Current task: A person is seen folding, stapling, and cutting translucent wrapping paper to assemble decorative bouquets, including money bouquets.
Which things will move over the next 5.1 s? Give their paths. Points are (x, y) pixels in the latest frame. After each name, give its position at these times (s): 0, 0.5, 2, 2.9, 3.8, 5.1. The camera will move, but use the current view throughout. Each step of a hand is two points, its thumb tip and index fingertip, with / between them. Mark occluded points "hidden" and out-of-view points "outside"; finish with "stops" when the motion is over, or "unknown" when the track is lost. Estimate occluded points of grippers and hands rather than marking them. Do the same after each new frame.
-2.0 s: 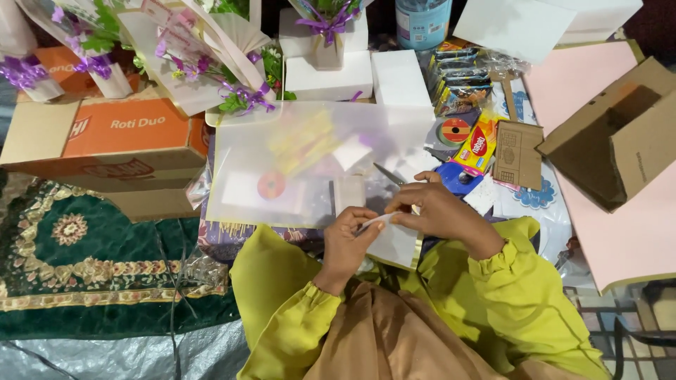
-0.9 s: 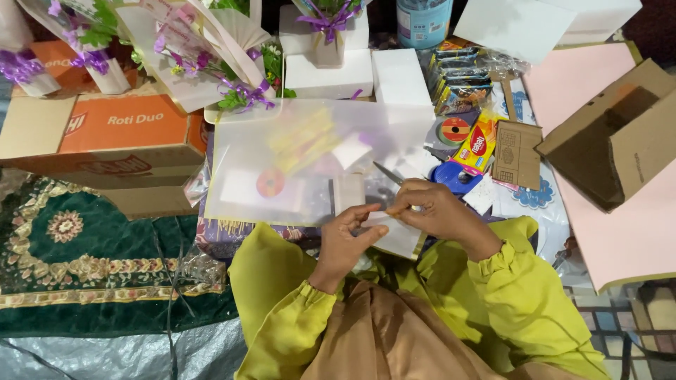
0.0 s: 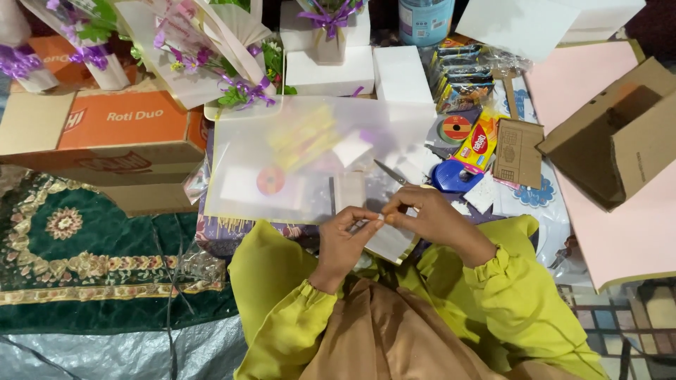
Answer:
small gold-edged translucent paper square: (389, 240) (384, 238) (381, 211) (377, 226) (419, 206) (438, 206)
money bouquet with purple ribbon: (195, 50) (195, 50) (195, 50) (195, 50) (195, 50) outside
left hand: (382, 222)/(378, 218) (378, 223)/(377, 213) (377, 217)/(372, 197) (368, 205)/(353, 226) (318, 198)/(322, 189) (245, 46)/(235, 26)
right hand: (387, 218)/(391, 219) (389, 225)/(391, 224) (388, 209)/(394, 206) (391, 209)/(391, 204) (440, 180)/(440, 194) (454, 186)/(450, 190)

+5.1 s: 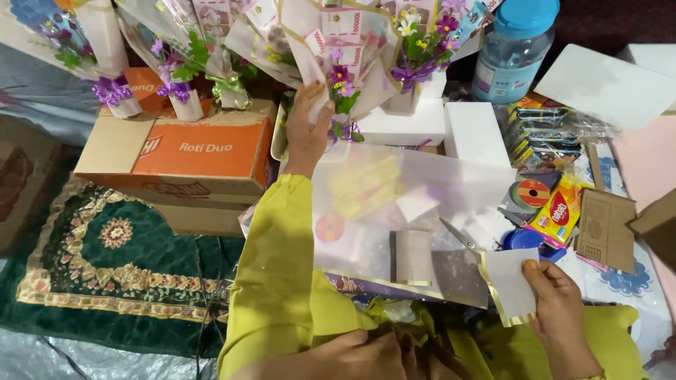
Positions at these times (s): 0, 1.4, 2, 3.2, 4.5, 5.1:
small gold-edged translucent paper square: (510, 284) (524, 314) (504, 288) hidden hidden hidden
money bouquet with green ribbon: (211, 40) (141, 83) (207, 117) (515, 249) (542, 281) (492, 246)
money bouquet with purple ribbon: (338, 65) (423, 160) stops
left hand: (330, 107)/(323, 88) (205, 147)/(143, 140) (271, 181)/(210, 175) (494, 346)/(460, 295) (492, 344)/(495, 314) (481, 331)/(473, 313)
right hand: (531, 266)/(526, 268) (546, 292)/(538, 298) (526, 273)/(525, 282) (525, 343)/(527, 352) (509, 334)/(519, 324) (503, 335)/(518, 315)

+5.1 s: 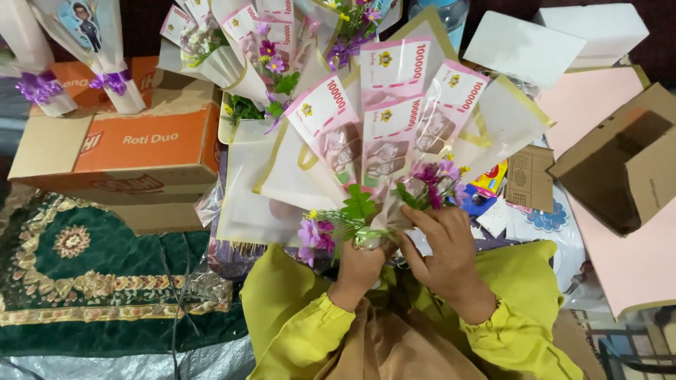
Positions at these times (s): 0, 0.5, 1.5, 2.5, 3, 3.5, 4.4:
small gold-edged translucent paper square: hidden hidden (415, 216) (416, 216) (418, 197) (411, 208) (422, 173)
money bouquet with green ribbon: (382, 153) (369, 154) (343, 138) (82, 53) (155, 29) stops
left hand: (396, 240)/(390, 228) (385, 245)/(388, 238) (376, 229)/(352, 202) (136, 131)/(110, 124) (97, 138)/(41, 136) (380, 196)/(384, 190) (400, 181)/(395, 168)
right hand: (400, 229)/(403, 204) (397, 226)/(387, 217) (417, 223)/(419, 219) (466, 240)/(467, 228) (437, 206)/(448, 189) (423, 191)/(440, 184) (434, 173)/(437, 171)

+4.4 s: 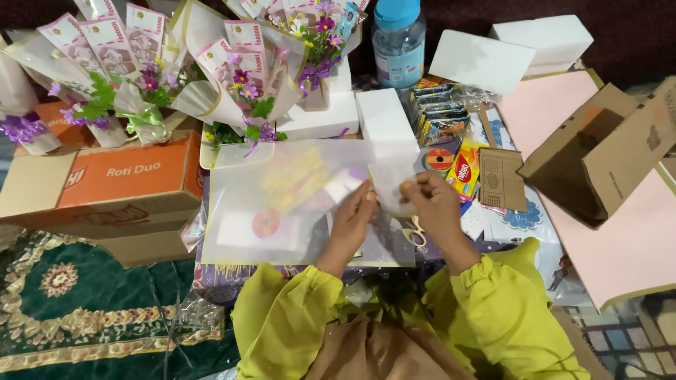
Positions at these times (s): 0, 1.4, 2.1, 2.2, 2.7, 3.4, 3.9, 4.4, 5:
small gold-edged translucent paper square: (392, 187) (389, 228) (390, 220) (389, 218) (382, 218) (387, 223) (382, 220) (386, 224) (382, 216)
left hand: (370, 195)/(367, 184) (378, 223)/(386, 207) (377, 210)/(378, 204) (378, 213)/(377, 201) (369, 205)/(374, 202) (374, 209)/(376, 201) (370, 210)/(370, 210) (366, 209)/(370, 202) (369, 204)/(368, 205)
right hand: (403, 186)/(406, 184) (384, 215)/(387, 172) (399, 204)/(398, 196) (399, 206)/(400, 192) (395, 204)/(396, 200) (401, 208)/(400, 208) (396, 213)/(398, 206) (396, 220)/(396, 204) (394, 208)/(394, 204)

